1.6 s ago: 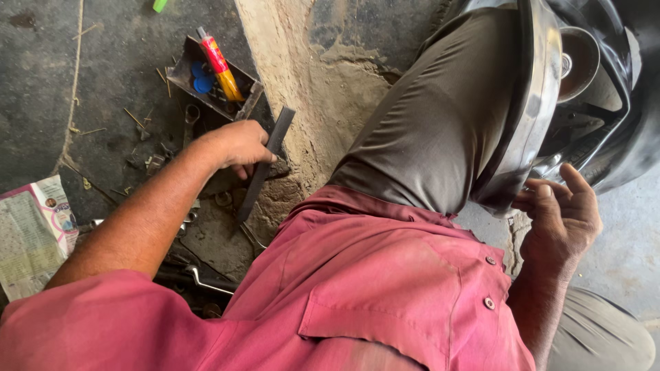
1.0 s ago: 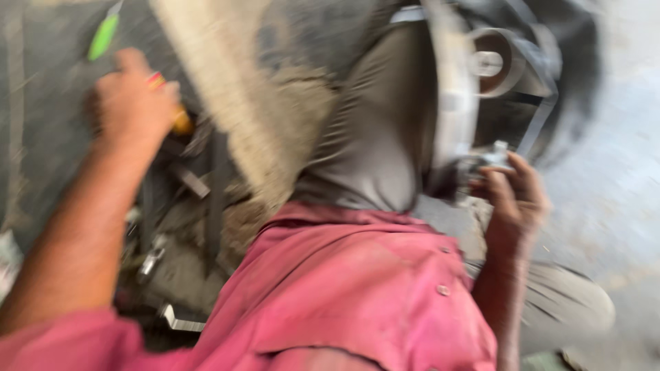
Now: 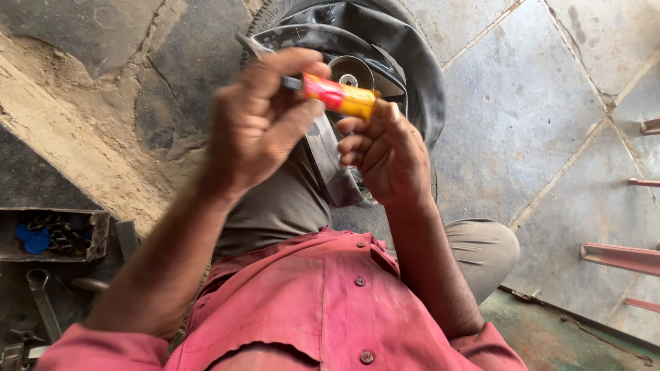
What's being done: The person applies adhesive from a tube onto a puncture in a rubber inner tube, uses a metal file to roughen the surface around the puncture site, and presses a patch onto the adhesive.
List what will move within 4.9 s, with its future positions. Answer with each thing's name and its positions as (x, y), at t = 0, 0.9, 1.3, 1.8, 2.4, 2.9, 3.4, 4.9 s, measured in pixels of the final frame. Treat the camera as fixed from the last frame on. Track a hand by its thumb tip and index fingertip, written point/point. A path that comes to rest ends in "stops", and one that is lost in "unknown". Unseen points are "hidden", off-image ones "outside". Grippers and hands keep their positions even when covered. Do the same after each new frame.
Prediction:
red and yellow adhesive tube: (338, 97) (358, 107) (355, 109) (355, 110) (359, 109) (359, 110) (364, 113) (362, 116)
small black tube cap: (292, 82) (316, 101) (315, 103) (316, 106) (320, 104) (322, 104) (313, 98) (305, 104)
left hand: (313, 94)/(313, 58) (315, 108)/(313, 97) (317, 107)/(313, 99) (315, 96)/(303, 107) (315, 101)/(308, 104) (317, 98)/(315, 110) (305, 91)/(310, 107) (297, 102)/(303, 112)
right hand: (395, 112)/(365, 98) (390, 110)/(382, 105) (389, 113)/(382, 106) (388, 113)/(380, 107) (390, 113)/(382, 104) (389, 113)/(381, 106) (392, 114)/(382, 111) (380, 112)/(385, 96)

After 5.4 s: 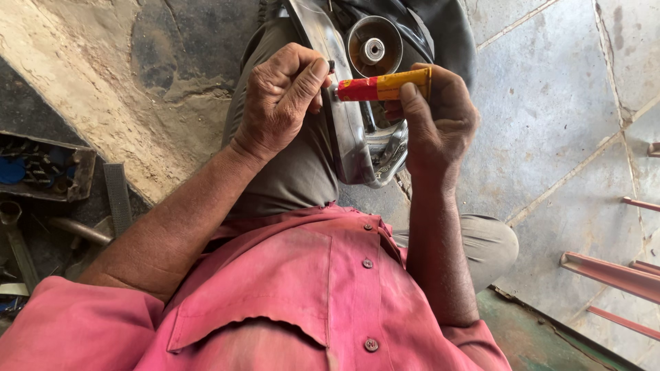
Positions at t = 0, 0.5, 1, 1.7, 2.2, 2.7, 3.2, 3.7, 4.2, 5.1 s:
red and yellow adhesive tube: (384, 87) (385, 87) (387, 92) (385, 82) (381, 84) (385, 83) (387, 86) (426, 81) (412, 93) (407, 94)
small black tube cap: (331, 66) (329, 70) (329, 71) (329, 66) (329, 66) (328, 66) (327, 65) (334, 75) (346, 88) hidden
left hand: (320, 66)/(322, 80) (321, 67)/(323, 80) (320, 66)/(324, 77) (320, 66)/(322, 80) (320, 67)/(321, 79) (320, 66)/(321, 79) (320, 64)/(321, 77) (324, 72)/(325, 84) (339, 88)/(333, 96) (349, 85)/(331, 101)
right hand: (410, 89)/(417, 69) (411, 86)/(418, 68) (414, 88)/(420, 71) (409, 81)/(415, 63) (408, 82)/(413, 65) (408, 82)/(415, 64) (409, 83)/(416, 64) (456, 87)/(452, 68) (435, 97)/(428, 79) (430, 102)/(419, 89)

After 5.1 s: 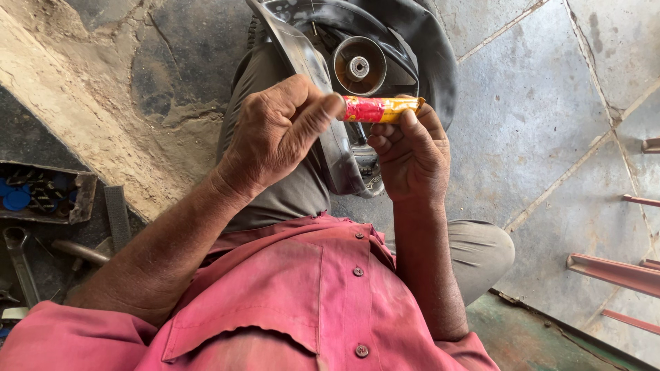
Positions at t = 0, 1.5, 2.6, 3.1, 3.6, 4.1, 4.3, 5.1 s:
red and yellow adhesive tube: (379, 109) (33, 126) (37, 173) stops
black rubber inner tube: (330, 134) (330, 134) (326, 108) (332, 101) (331, 108) (329, 105) (326, 95) (329, 98)
left hand: (334, 102)/(319, 118) outside (319, 84)/(299, 109) (321, 84)/(303, 108) (317, 82)/(307, 106) (317, 80)/(301, 104) (315, 79)/(310, 102) (316, 74)/(305, 99)
right hand: (413, 114)/(403, 102) (418, 107)/(417, 95) (325, 163)/(342, 113) (317, 163)/(333, 110) (316, 159)/(330, 110) (315, 161)/(324, 112) (317, 158)/(327, 106) (320, 151)/(323, 108)

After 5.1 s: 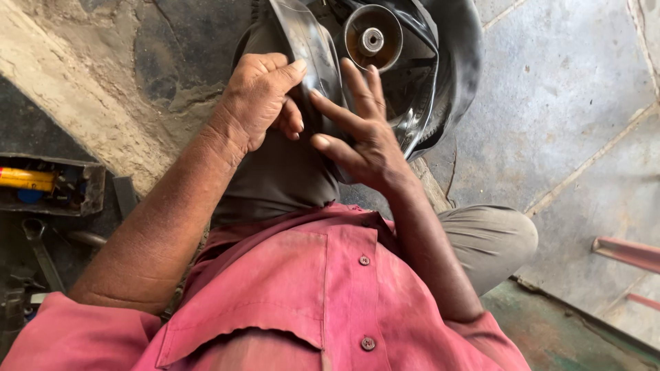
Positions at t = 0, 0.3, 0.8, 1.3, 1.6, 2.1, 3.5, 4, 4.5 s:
flat metal file: (125, 199) (125, 199) (125, 199) (125, 199) (125, 199) (125, 199) (149, 241) (164, 136) (379, 56)
left hand: (302, 59)/(292, 87) (300, 59)/(293, 87) (296, 62)/(278, 88) (298, 61)/(290, 86) (297, 61)/(290, 86) (301, 59)/(294, 83) (158, 190)/(131, 173) (157, 79)/(128, 30) outside
right hand: (312, 141)/(314, 96) (310, 145)/(314, 94) (401, 119)/(373, 115) (387, 132)/(387, 124) (385, 133)/(387, 128) (392, 129)/(393, 134) (406, 119)/(403, 121) (385, 132)/(378, 119) (353, 145)/(339, 132)

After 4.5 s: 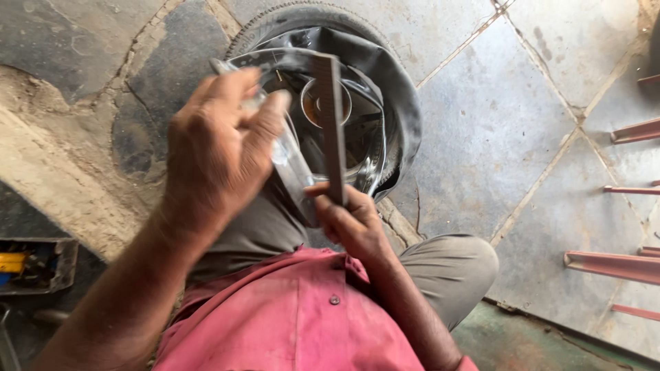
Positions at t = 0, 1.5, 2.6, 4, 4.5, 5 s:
flat metal file: (332, 132) (499, 194) (552, 186) (380, 116) (385, 130) (405, 137)
black rubber inner tube: (284, 155) (345, 102) (388, 81) (324, 145) (321, 139) (321, 145)
left hand: (277, 102)/(253, 80) (339, 89)/(328, 96) (380, 59)/(371, 69) (304, 146)/(303, 151) (340, 184)/(317, 160) (331, 176)/(318, 145)
right hand: (324, 204)/(310, 194) (461, 218)/(451, 205) (495, 201)/(487, 190) (347, 174)/(339, 164) (357, 175)/(349, 160) (374, 179)/(368, 159)

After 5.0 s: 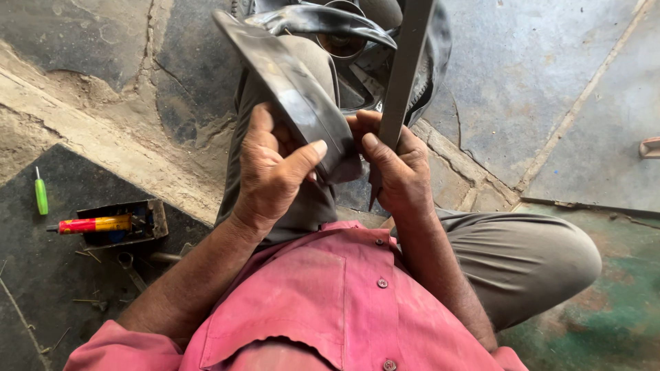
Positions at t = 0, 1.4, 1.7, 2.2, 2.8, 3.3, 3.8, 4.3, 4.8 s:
flat metal file: (400, 88) (349, 125) (329, 101) (337, 102) (356, 165) (352, 154) (333, 129) (322, 111) (329, 108)
black rubber inner tube: (302, 111) (289, 92) (292, 96) (293, 91) (293, 86) (290, 83) (288, 85) (285, 98) (290, 99)
left hand: (320, 144)/(300, 110) (324, 141)/(312, 132) (327, 140)/(317, 135) (322, 137)/(312, 133) (323, 139)/(306, 134) (317, 140)/(303, 128) (317, 144)/(303, 133) (318, 146)/(304, 135) (318, 148)/(308, 138)
right hand: (371, 140)/(364, 116) (382, 215)/(382, 168) (370, 201)/(372, 156) (380, 204)/(380, 161) (386, 230)/(382, 182) (387, 229)/(383, 185) (373, 212)/(371, 166) (373, 203)/(370, 161) (379, 202)/(376, 162)

